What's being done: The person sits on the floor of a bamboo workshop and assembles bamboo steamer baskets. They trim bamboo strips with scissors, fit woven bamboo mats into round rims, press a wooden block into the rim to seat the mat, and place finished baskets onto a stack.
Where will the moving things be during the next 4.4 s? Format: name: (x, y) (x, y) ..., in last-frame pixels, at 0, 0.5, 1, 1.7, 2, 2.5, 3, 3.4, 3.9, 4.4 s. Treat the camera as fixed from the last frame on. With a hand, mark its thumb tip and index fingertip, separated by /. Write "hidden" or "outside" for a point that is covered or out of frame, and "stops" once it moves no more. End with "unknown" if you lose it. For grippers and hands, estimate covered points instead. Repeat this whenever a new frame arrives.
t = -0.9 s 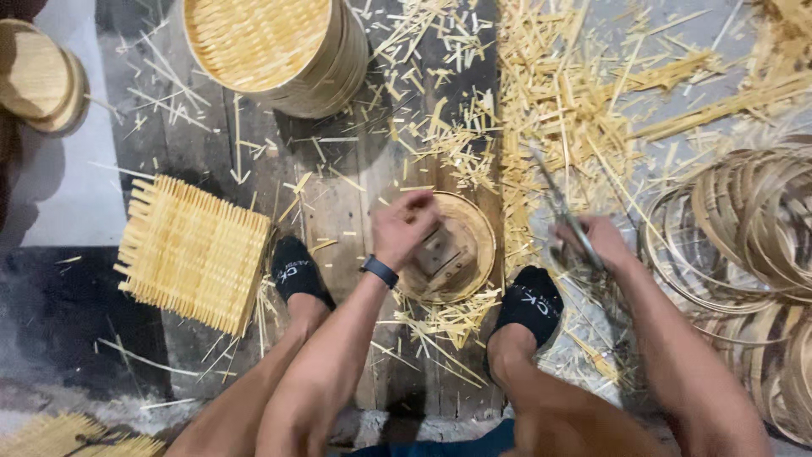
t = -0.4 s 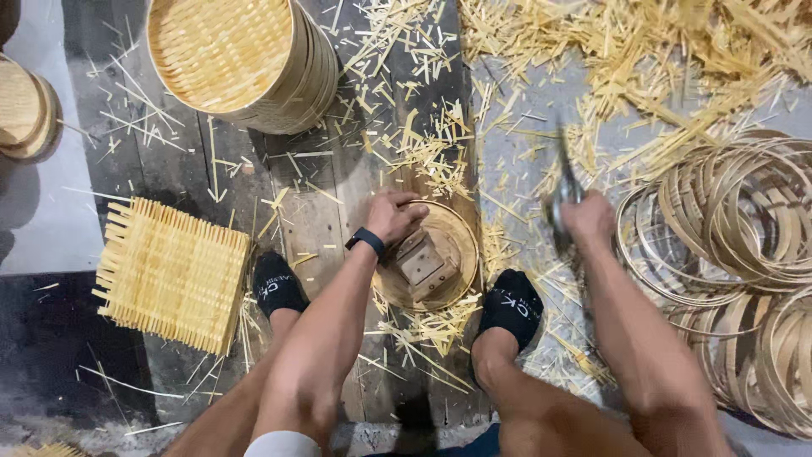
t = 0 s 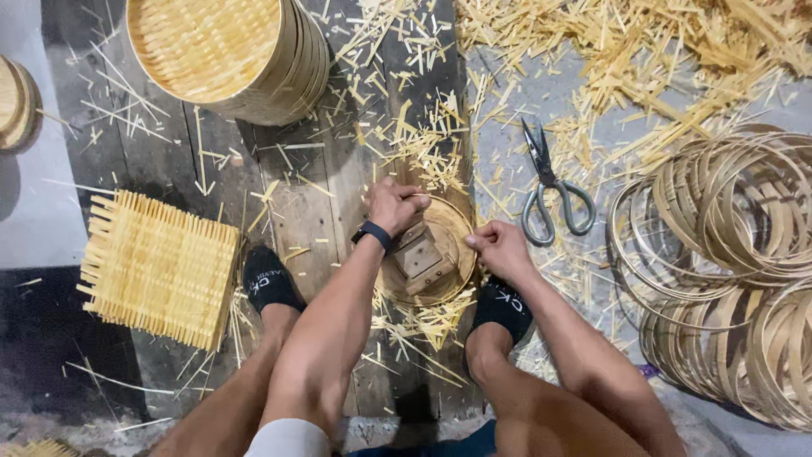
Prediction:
round wooden press block with handle: (422, 254) (422, 254) (421, 244) (428, 221) (424, 229) (422, 256) (420, 256) (422, 251) (518, 185) (541, 204)
round woven bamboo basket: (421, 251) (420, 247) (422, 243) (428, 220) (423, 219) (427, 252) (425, 252) (427, 248) (409, 237) (407, 216)
left hand: (426, 201)/(415, 191) (401, 190)/(392, 181) (371, 230)/(370, 230) (402, 260)/(404, 255) (393, 262)/(389, 243) (376, 223)/(381, 222) (365, 225)/(380, 237) (364, 226)/(382, 249) (343, 218)/(347, 217) (423, 276)/(436, 252)
right hand: (467, 237)/(476, 240) (469, 239)/(482, 234) (473, 240)/(475, 237) (465, 254)/(464, 260) (441, 277)/(438, 198) (431, 281)/(393, 227) (420, 297)/(399, 233) (422, 294)/(403, 232) (505, 212)/(559, 160) (514, 217)/(569, 174)

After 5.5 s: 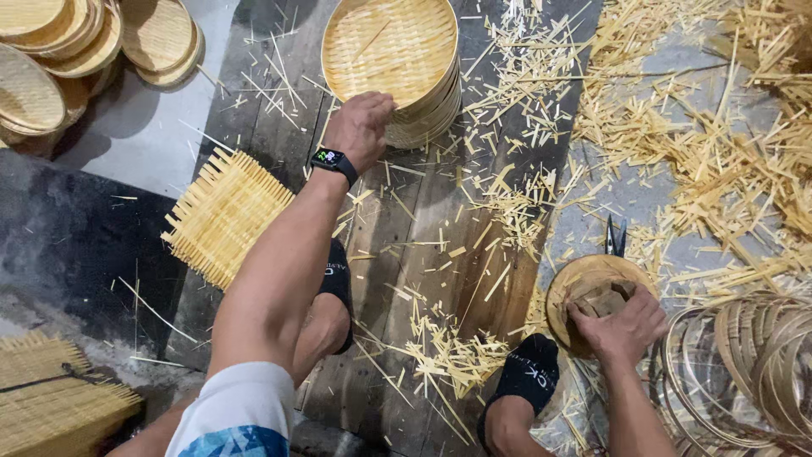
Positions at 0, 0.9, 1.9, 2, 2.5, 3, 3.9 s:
round wooden press block with handle: (600, 302) (598, 306) (598, 306) (598, 306) (605, 302) (565, 259) (498, 286)
left hand: (376, 121)/(392, 105) (323, 59)/(292, 41) (332, 54)/(312, 44) (323, 78)/(301, 65) (224, 396)/(215, 388) (117, 451)/outside (271, 276)/(250, 253)
right hand: (569, 307)/(639, 287) (584, 201)/(593, 136) (504, 36)/(506, 15) (551, 147)/(570, 128) (586, 344)/(635, 308) (595, 274)/(581, 259) (529, 303)/(538, 287)

